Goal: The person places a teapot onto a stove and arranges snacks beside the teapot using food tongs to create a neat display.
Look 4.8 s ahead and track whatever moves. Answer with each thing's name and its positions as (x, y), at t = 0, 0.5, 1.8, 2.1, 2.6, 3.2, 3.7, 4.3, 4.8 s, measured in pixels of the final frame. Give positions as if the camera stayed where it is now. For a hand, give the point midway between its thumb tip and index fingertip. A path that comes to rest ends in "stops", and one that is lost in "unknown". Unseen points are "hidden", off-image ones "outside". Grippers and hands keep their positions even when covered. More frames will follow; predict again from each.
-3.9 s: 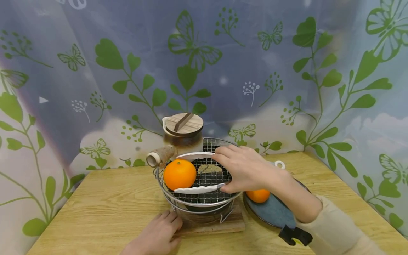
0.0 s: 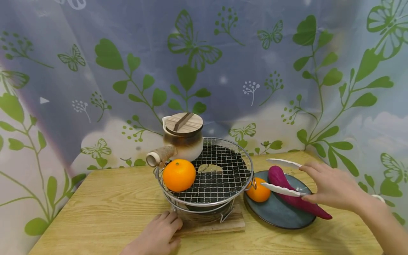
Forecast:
orange: (258, 190) (258, 190) (258, 190) (259, 190) (262, 186) (271, 175) (278, 170) (277, 165) (271, 163)
white-tipped metal food tongs: (305, 195) (301, 204) (296, 211) (296, 210) (300, 207) (308, 198) (320, 195) (324, 191) (322, 188)
right hand: (294, 181) (290, 189) (285, 196) (285, 196) (288, 192) (300, 184) (309, 181) (313, 176) (310, 171)

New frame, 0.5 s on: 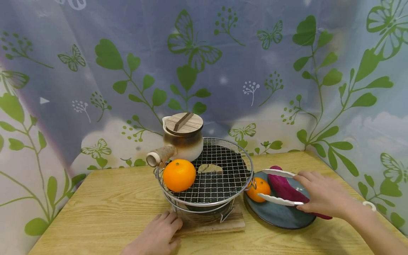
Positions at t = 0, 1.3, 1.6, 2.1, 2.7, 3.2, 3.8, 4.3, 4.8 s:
orange: (258, 189) (258, 189) (259, 190) (262, 186) (271, 175) (277, 170) (277, 165) (271, 162) (262, 157)
white-tipped metal food tongs: (301, 204) (296, 210) (296, 209) (300, 206) (308, 198) (319, 195) (324, 191) (322, 188) (314, 183)
right hand: (290, 189) (285, 196) (285, 196) (288, 192) (300, 184) (308, 180) (313, 176) (310, 171) (298, 168)

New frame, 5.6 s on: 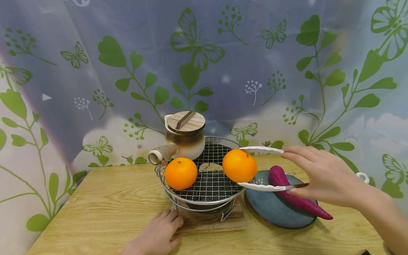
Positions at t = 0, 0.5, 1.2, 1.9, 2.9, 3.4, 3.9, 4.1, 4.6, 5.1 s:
orange: (240, 166) (229, 175) (221, 178) (216, 180) (214, 181) stops
white-tipped metal food tongs: (297, 186) (289, 191) (280, 191) (275, 191) (272, 192) (273, 192) (271, 194) (271, 194) (274, 194) (287, 194)
right hand: (279, 171) (272, 177) (265, 177) (259, 177) (256, 177) (256, 177) (254, 177) (254, 177) (257, 178) (270, 178)

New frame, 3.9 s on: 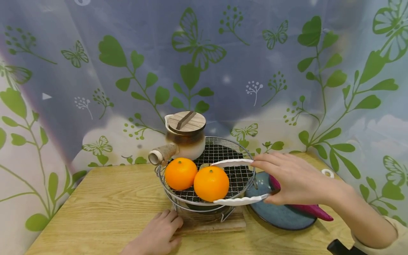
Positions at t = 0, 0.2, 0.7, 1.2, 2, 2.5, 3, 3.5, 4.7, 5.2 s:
purple sweet potato: (306, 208) (306, 208) (306, 208) (306, 208) (306, 208) (306, 208) (306, 208) (306, 208) (306, 208) (296, 196)
white-tipped metal food tongs: (272, 195) (272, 195) (274, 195) (287, 195) (308, 194) (312, 200) (310, 202) (311, 208) (311, 216) (311, 215)
right hand: (254, 178) (255, 178) (258, 179) (271, 179) (294, 178) (302, 183) (303, 188) (305, 195) (307, 206) (307, 207)

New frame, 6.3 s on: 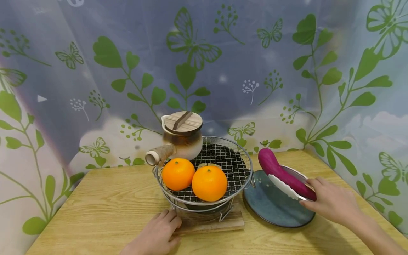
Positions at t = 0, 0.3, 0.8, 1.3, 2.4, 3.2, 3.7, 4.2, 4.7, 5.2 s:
purple sweet potato: (286, 178) (283, 175) (278, 163) (272, 153) (247, 148) (234, 148) (231, 147) (229, 149) stops
white-tipped metal food tongs: (304, 200) (301, 196) (296, 187) (292, 178) (269, 173) (254, 171) (248, 168) (244, 169) (240, 168) (239, 169)
right hand: (298, 191) (295, 187) (291, 178) (287, 168) (265, 163) (252, 162) (248, 161) (245, 163) (242, 165) (241, 164)

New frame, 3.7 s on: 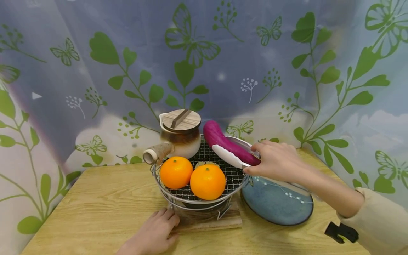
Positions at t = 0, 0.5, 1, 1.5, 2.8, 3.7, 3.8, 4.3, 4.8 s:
purple sweet potato: (229, 145) (227, 147) (227, 148) (226, 148) (226, 153) stops
white-tipped metal food tongs: (247, 166) (243, 167) (238, 167) (238, 167) (260, 165) (281, 164) (284, 165) (291, 169) (297, 175)
right hand: (247, 160) (243, 161) (241, 163) (240, 163) (257, 154) (277, 154) (280, 155) (288, 158) (294, 163)

